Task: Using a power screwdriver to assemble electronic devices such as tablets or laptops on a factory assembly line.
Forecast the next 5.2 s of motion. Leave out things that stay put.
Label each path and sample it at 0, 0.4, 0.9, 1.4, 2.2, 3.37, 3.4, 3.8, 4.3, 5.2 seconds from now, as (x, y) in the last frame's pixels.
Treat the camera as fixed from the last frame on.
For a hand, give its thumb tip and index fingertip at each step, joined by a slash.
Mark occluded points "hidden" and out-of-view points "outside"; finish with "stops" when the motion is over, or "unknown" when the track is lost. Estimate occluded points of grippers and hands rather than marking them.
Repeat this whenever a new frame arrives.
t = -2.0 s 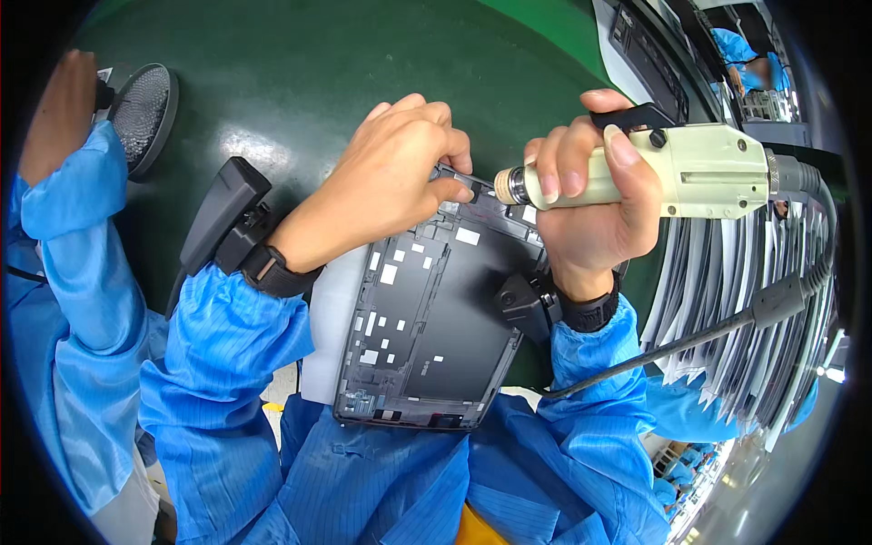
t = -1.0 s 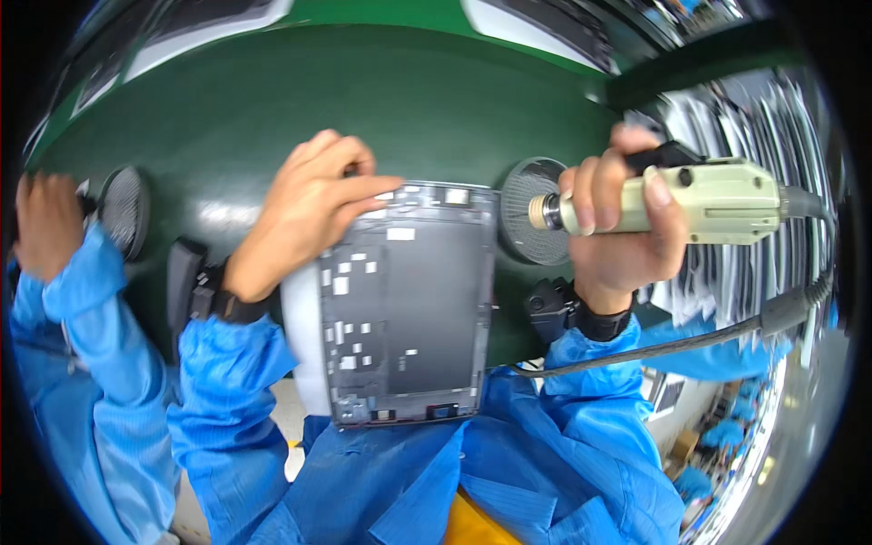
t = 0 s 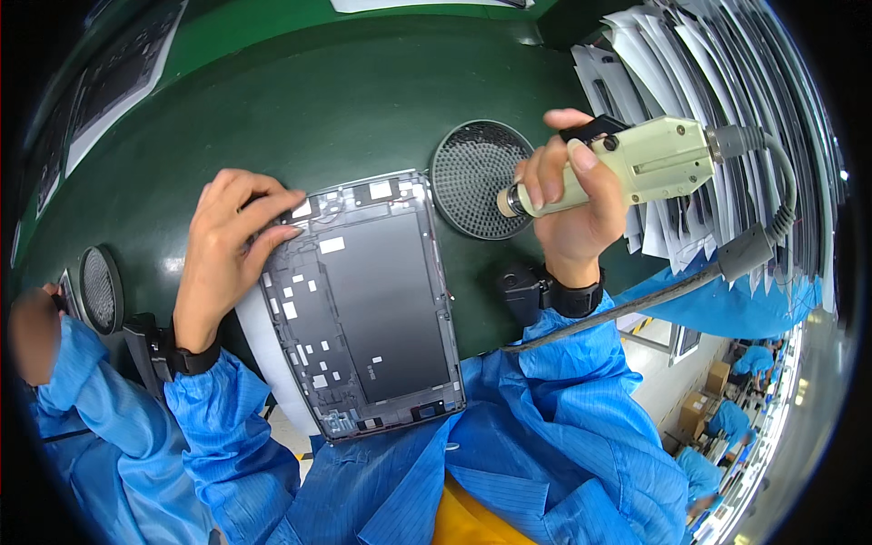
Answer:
cream electric screwdriver: (620, 166) (511, 149) (301, 107) (267, 133) (684, 185) (678, 210) (678, 212) (683, 236) (694, 262) (665, 121)
gray tablet housing on white sheet: (365, 302) (358, 313) (359, 316) (355, 323) (264, 224) (207, 16) stops
gray tablet housing on white sheet: (120, 68) (120, 68) (120, 68) (120, 68) (120, 68) (95, 100) (97, 97) (131, 70) (335, 151) (440, 221)
left hand: (290, 230)/(296, 195) (287, 253)/(273, 203) (292, 248)/(277, 203) (291, 251)/(273, 205) (188, 209)/(177, 211) (123, 109)/(121, 108) (124, 107)/(121, 108) (126, 117)/(124, 112) (393, 232)/(384, 226) (433, 167)/(419, 136)
right hand: (577, 147)/(555, 110) (508, 117)/(365, 28) (258, 109)/(236, 98) (220, 171)/(218, 155) (657, 164)/(647, 132) (660, 191)/(660, 215) (658, 191)/(659, 215) (672, 221)/(661, 197) (685, 253)/(678, 225) (650, 102)/(624, 84)

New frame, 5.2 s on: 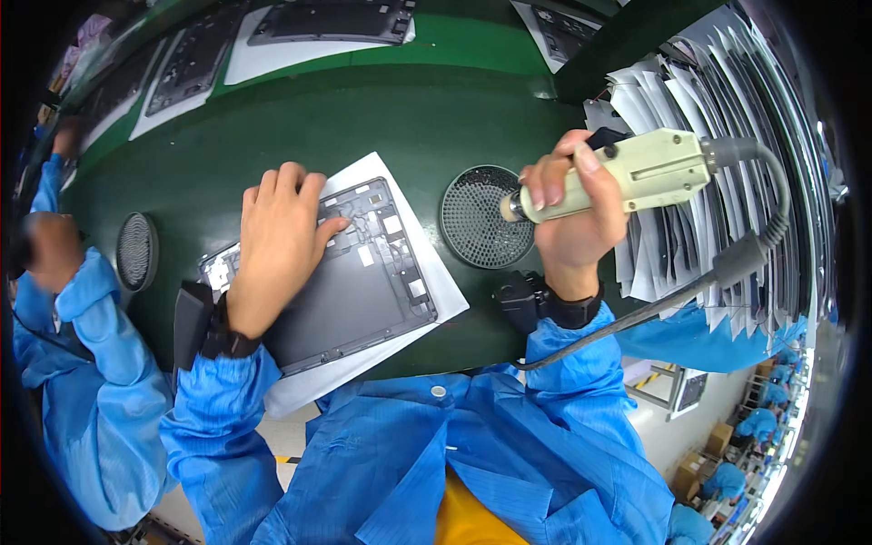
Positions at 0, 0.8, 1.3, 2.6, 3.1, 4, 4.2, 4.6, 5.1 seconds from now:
cream electric screwdriver: (616, 177) (586, 178) (588, 183) (466, 164) (459, 167) (453, 154) (455, 153) (467, 154) (462, 172)
gray tablet housing on white sheet: (324, 279) (325, 237) (274, 247) (220, 274) (221, 272) (236, 268) (239, 269) stops
left hand: (341, 223)/(326, 191) (375, 264)/(386, 234) (376, 273)/(386, 238) (384, 242)/(382, 225) (385, 244)/(378, 234) (393, 269)/(395, 235) (396, 269)/(398, 235) (403, 263)/(406, 234) (396, 228)/(390, 215)
right hand: (588, 150)/(559, 127) (564, 156)/(540, 137) (604, 161)/(548, 97) (485, 137)/(419, 102) (475, 146)/(413, 111) (439, 138)/(402, 108) (441, 140)/(404, 112) (447, 139)/(411, 110) (473, 151)/(414, 96)

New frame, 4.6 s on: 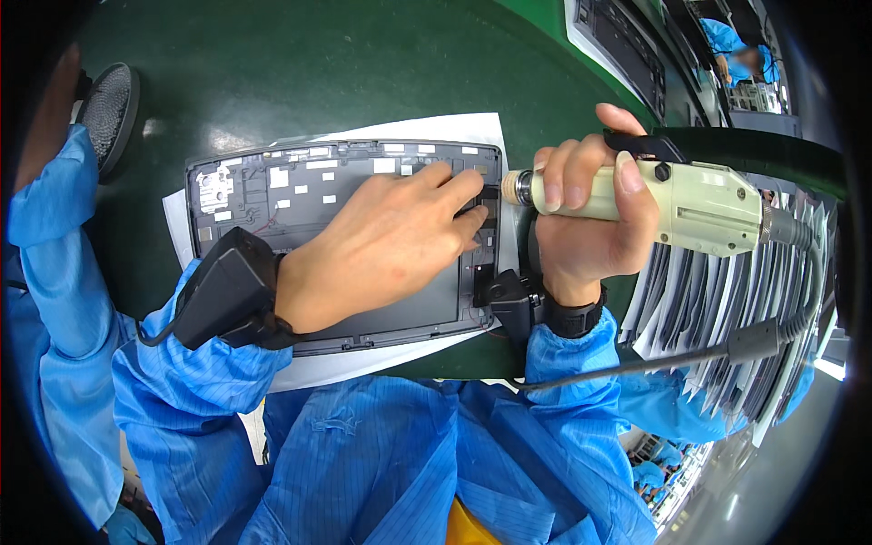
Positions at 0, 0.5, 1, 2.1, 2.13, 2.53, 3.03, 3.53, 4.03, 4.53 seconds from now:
cream electric screwdriver: (643, 200) (652, 227) (642, 228) (637, 206) (635, 205) (698, 267) (684, 247) (678, 239) (660, 267) (626, 241)
gray tablet housing on white sheet: (346, 245) (350, 238) (352, 239) (353, 246) (353, 247) (352, 245) (348, 221) (346, 223) (334, 235) (336, 236)
left hand: (460, 247)/(478, 216) (475, 207)/(474, 190) (474, 230)/(464, 211) (463, 248)/(477, 217) (463, 249)/(477, 218) (454, 246)/(476, 208) (431, 230)/(463, 183) (431, 232)/(463, 184) (439, 237)/(467, 187) (439, 232)/(465, 187)
right hand: (636, 174)/(596, 108) (674, 217)/(639, 113) (661, 228)/(621, 132) (617, 177)/(579, 132) (612, 175)/(575, 131) (695, 241)/(680, 159) (670, 218)/(654, 171) (671, 211)/(651, 168) (668, 260)/(639, 161) (628, 223)/(591, 145)

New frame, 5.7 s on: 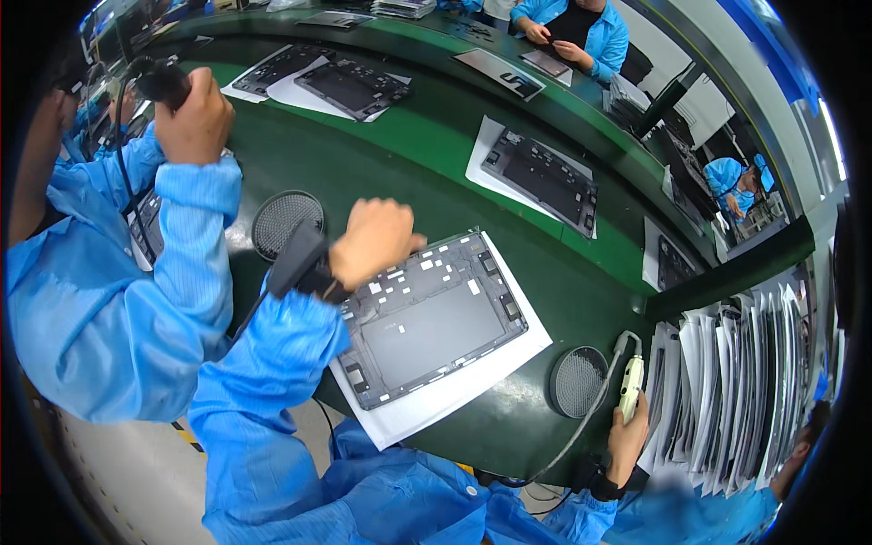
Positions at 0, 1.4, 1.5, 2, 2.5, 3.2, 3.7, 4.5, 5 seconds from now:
gray tablet housing on white sheet: (425, 320) (425, 320) (425, 320) (425, 320) (425, 320) (425, 320) (425, 320) (465, 372) (463, 299)
gray tablet housing on white sheet: (352, 89) (454, 140) (472, 144) (511, 162) (485, 154) (461, 139) (456, 135) (621, 167) (642, 165)
gray tablet housing on white sheet: (542, 177) (542, 177) (542, 177) hidden hidden hidden hidden (606, 175) (624, 171)
left hand: (405, 235)/(384, 223) (463, 200)/(462, 185) (447, 232)/(440, 213) (428, 267)/(405, 259) (413, 283)/(396, 285) (424, 178)/(396, 162) (406, 127)/(391, 128) (409, 327)/(386, 329) (402, 244)/(390, 250)
right hand: (618, 410)/(640, 391) (478, 162)/(471, 160) (504, 168)/(496, 163) (558, 186)/(559, 189) (529, 175)/(542, 180) (517, 161)/(521, 161) (498, 139)/(499, 148) (657, 186)/(646, 189) (682, 191)/(671, 192)

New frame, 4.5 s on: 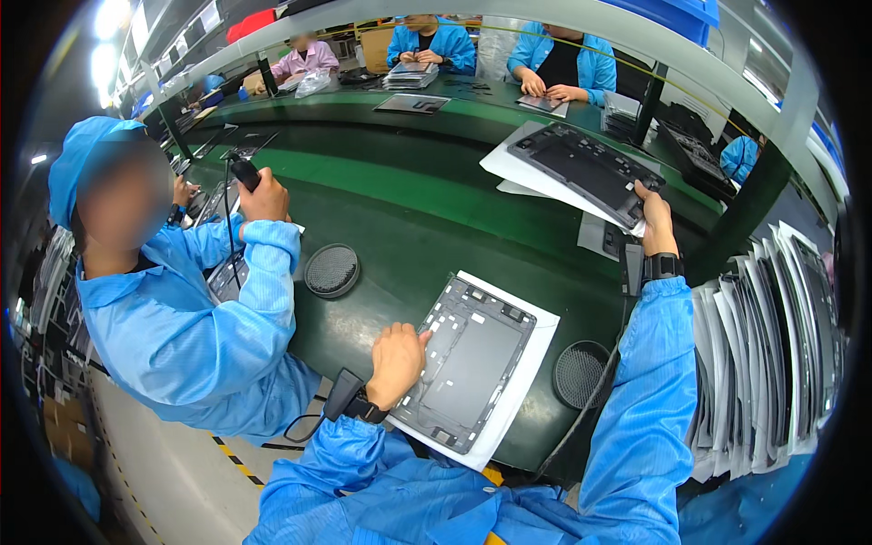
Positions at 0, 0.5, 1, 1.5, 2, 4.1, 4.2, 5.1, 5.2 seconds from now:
gray tablet housing on white sheet: (463, 362) (457, 297) (437, 178) (382, 156) stops
gray tablet housing on white sheet: (586, 170) (595, 161) (602, 209) (613, 229) (617, 372) (812, 316) (813, 309) (816, 288) (816, 288)
gray tablet housing on white sheet: (579, 183) (588, 173) (597, 225) hidden hidden hidden hidden hidden hidden
left hand: (427, 335)/(409, 338) (419, 272)/(412, 278) (413, 166)/(404, 168) (515, 225)/(523, 229) (476, 274)/(505, 297) (794, 252)/(780, 221) (795, 259)/(775, 215) (532, 214)/(523, 211) (521, 204)/(503, 195)
right hand: (637, 178)/(629, 185) (656, 173)/(648, 178) (665, 221)/(660, 223) (679, 251)/(672, 250) (667, 373)/(665, 359) unknown

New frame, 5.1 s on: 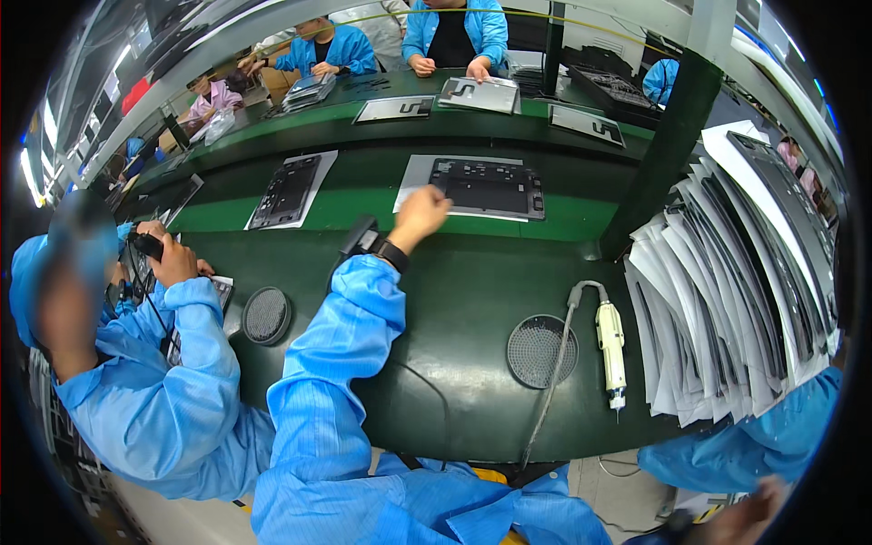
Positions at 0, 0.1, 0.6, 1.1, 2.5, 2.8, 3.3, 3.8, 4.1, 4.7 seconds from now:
cream electric screwdriver: (612, 352) (612, 352) (612, 352) (612, 352) (612, 352) (612, 352) (612, 352) (612, 352) (617, 337) (664, 332)
gray tablet housing on white sheet: (486, 187) (486, 187) (470, 194) (434, 188) (450, 377) stops
left hand: (448, 204)/(440, 202) (438, 194)/(418, 190) (416, 181)/(390, 179) (374, 178)/(367, 178) (403, 492)/(407, 474) (373, 475)/(383, 457) (419, 294)/(417, 290) (420, 311)/(419, 307) (417, 306)/(417, 303) (429, 318)/(420, 307)

